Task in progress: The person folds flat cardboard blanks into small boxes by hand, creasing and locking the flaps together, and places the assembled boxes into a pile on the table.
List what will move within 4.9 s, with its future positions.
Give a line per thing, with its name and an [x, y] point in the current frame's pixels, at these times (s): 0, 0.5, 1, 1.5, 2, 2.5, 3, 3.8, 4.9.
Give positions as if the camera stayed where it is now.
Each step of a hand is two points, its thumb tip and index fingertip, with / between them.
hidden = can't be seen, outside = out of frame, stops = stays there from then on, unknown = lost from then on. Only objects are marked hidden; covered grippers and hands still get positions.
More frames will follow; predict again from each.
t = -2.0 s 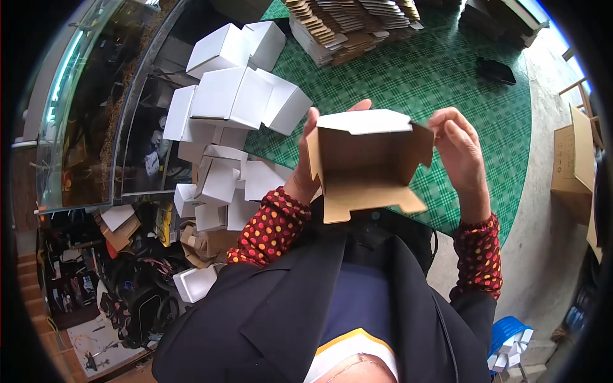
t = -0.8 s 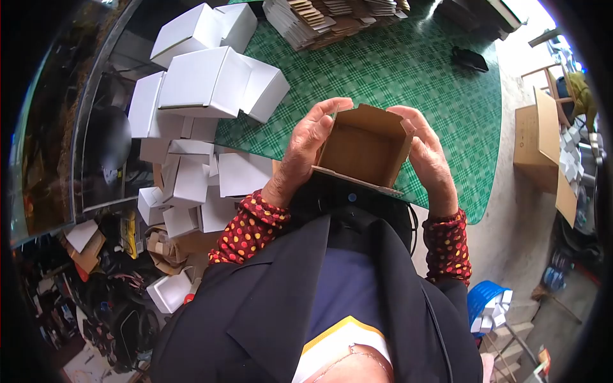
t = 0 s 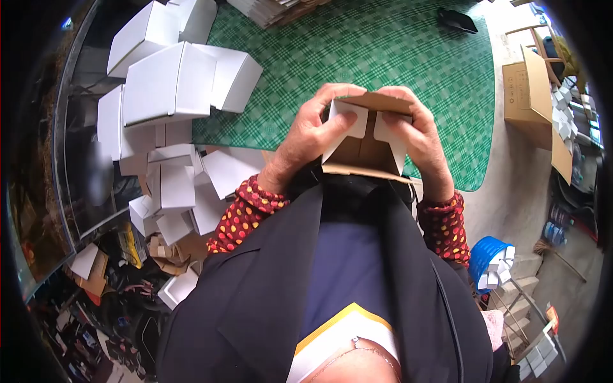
small white cardboard box with brown interior: [367, 137] [372, 122] [371, 120] [369, 120] [368, 116] [366, 116] [367, 120] [365, 123] [356, 111]
left hand: [353, 123]/[361, 95] [320, 103]/[308, 64] [354, 160]/[355, 120] [347, 126]/[337, 84] [343, 120]/[332, 87] [329, 130]/[321, 95] [338, 123]/[340, 91] [313, 119]/[308, 71] [327, 123]/[327, 87]
right hand: [384, 124]/[375, 97] [439, 143]/[443, 107] [389, 157]/[400, 128] [399, 132]/[420, 107] [397, 129]/[407, 104] [411, 133]/[418, 102] [387, 126]/[394, 102] [417, 129]/[425, 106] [403, 134]/[400, 125]

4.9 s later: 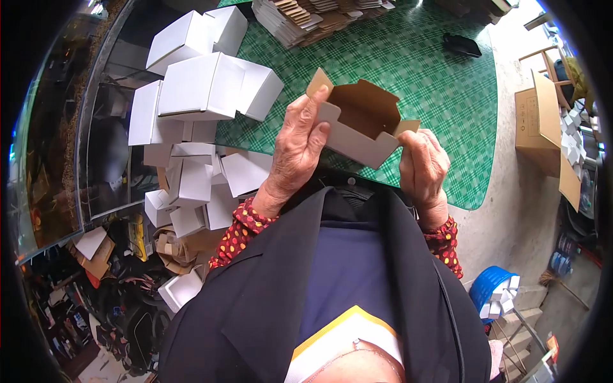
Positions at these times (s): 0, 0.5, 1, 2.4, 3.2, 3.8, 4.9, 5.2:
small white cardboard box with brown interior: [360, 124] [354, 120] [354, 121] [357, 123] [354, 124] [365, 140] [367, 134] [367, 134]
left hand: [334, 134]/[335, 102] [329, 119]/[313, 78] [334, 122]/[331, 91] [372, 162]/[341, 100] [366, 168]/[344, 104] [367, 110]/[377, 92] [372, 104]/[373, 95] [372, 102]/[376, 95]
right hand: [400, 146]/[396, 136] [383, 144]/[388, 122] [374, 142]/[372, 124] [359, 141]/[365, 126] [357, 139]/[363, 105] [385, 113]/[381, 91] [385, 105]/[380, 90] [387, 106]/[381, 93]

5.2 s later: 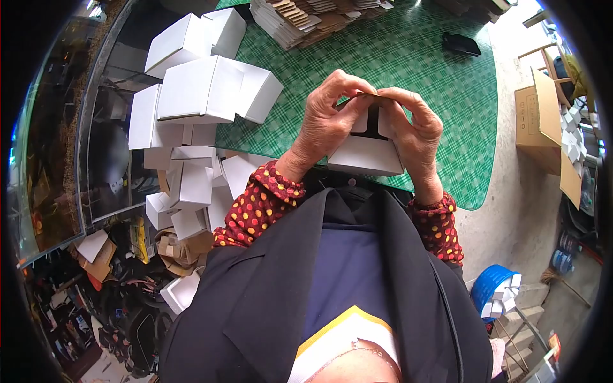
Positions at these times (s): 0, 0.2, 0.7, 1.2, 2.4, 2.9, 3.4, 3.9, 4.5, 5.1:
left hand: [371, 104]/[375, 97] [368, 104]/[372, 97] [364, 114]/[366, 100] [364, 125]/[378, 110] [358, 135]/[378, 122] [362, 145]/[376, 125] [363, 144]/[383, 127] [367, 141]/[389, 119] [384, 143]/[397, 107] [383, 169]/[390, 119]
right hand: [386, 107]/[380, 95] [385, 109]/[379, 99] [382, 119]/[375, 102] [384, 157]/[387, 134] [378, 153]/[370, 138] [388, 160]/[409, 131] [393, 157]/[405, 121] [395, 156]/[402, 120] stops

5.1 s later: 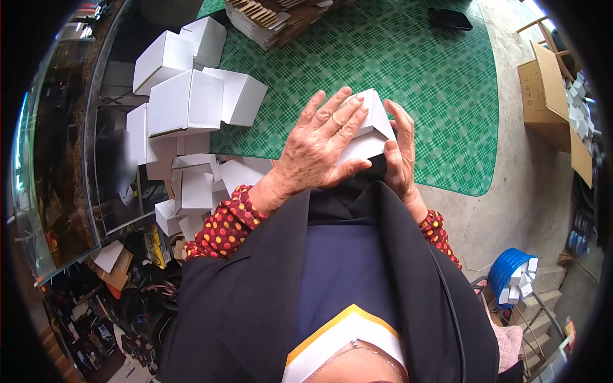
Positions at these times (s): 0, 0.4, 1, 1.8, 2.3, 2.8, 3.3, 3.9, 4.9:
small white cardboard box with brown interior: [359, 126] [357, 128] [356, 125] [353, 115] [357, 124] [346, 123] [371, 124] [385, 147] [366, 157]
left hand: [370, 161]/[372, 108] [351, 136]/[364, 103] [365, 141]/[372, 105] [365, 149]/[371, 95] [314, 107]/[344, 98] [298, 112]/[339, 97] [315, 165]/[332, 90] [366, 156]/[375, 113] [360, 158]/[364, 100]
right hand: [384, 144]/[385, 103] [383, 143]/[381, 106] [380, 145]/[382, 105] [413, 141]/[401, 105] [372, 149]/[392, 106] [361, 153]/[391, 100] [393, 142]/[365, 127] [436, 121]/[386, 106] [415, 131]/[370, 121]

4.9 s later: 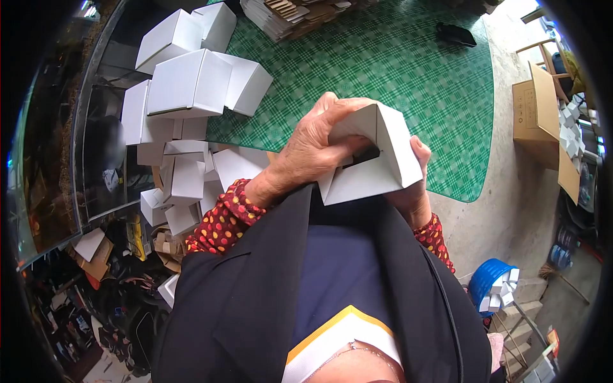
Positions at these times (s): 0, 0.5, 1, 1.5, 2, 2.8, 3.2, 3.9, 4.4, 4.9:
small white cardboard box with brown interior: [370, 155] [375, 149] [370, 129] [360, 126] [356, 133] [362, 130] [361, 134] [359, 135] [345, 126] [341, 125]
left hand: [366, 154]/[376, 99] [371, 153]/[363, 88] [352, 140]/[339, 89] [347, 167]/[340, 102] [345, 174]/[347, 88] [367, 161]/[410, 129] [362, 168]/[408, 136] [364, 168]/[401, 137] [340, 173]/[316, 90] [338, 170]/[304, 99]
right hand: [418, 134]/[375, 121] [424, 128]/[381, 112] [363, 157]/[387, 85] [345, 156]/[376, 96] [380, 145]/[393, 94] [379, 153]/[395, 94] [381, 157]/[383, 104] [381, 156]/[380, 103] [417, 125]/[399, 81] [400, 108]/[404, 83]

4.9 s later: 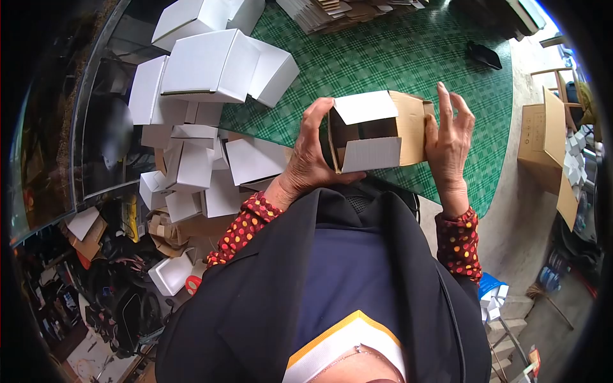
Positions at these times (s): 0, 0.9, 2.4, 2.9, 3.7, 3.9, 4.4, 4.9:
small white cardboard box with brown interior: [369, 131] [372, 130] [374, 133] [372, 133] [380, 132] [375, 131] [384, 134] [391, 139]
left hand: [358, 175]/[336, 99] [349, 167]/[346, 92] stops
right hand: [425, 122]/[433, 98] [372, 205]/[367, 202] [382, 156]/[380, 149] [368, 137]/[369, 132] [360, 132]/[351, 109] [361, 131]/[353, 106] [363, 134]/[356, 115] [370, 135]/[366, 117]

